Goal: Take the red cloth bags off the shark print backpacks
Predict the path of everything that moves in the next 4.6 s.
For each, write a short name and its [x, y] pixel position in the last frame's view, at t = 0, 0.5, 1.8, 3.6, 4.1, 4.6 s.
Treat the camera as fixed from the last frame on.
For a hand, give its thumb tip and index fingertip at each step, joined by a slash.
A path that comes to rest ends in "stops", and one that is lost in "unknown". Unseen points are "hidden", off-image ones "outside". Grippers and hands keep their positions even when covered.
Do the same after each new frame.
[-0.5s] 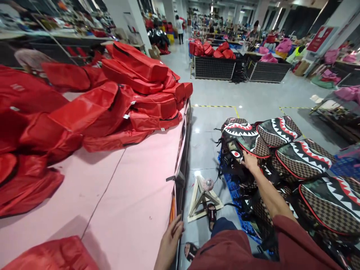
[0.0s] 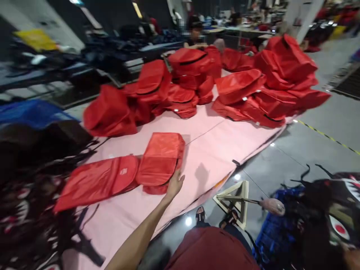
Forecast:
shark backpack with red cloth lining: [161, 160] [155, 163] [196, 187] [275, 199] [268, 213] [259, 205]
left hand: [182, 175]/[180, 169] [166, 188]/[168, 183] [185, 190]/[197, 179] [278, 179]/[269, 186] [277, 185]/[261, 186] [246, 173]/[241, 175]

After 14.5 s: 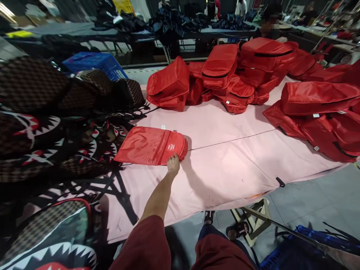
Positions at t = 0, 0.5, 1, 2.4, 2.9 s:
shark backpack with red cloth lining and white logo: [152, 146] [197, 164] [278, 196] [359, 269] [345, 251]

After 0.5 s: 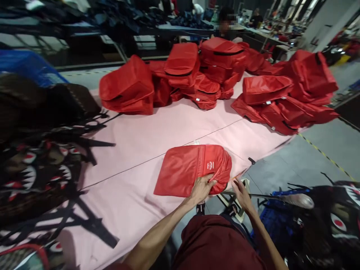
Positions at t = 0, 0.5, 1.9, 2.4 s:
shark backpack with red cloth lining and white logo: [173, 163] [243, 170] [300, 203] [294, 196]
right hand: [233, 184]/[232, 178] [258, 171]/[269, 162] [329, 207]/[318, 212] [309, 178]/[310, 191]

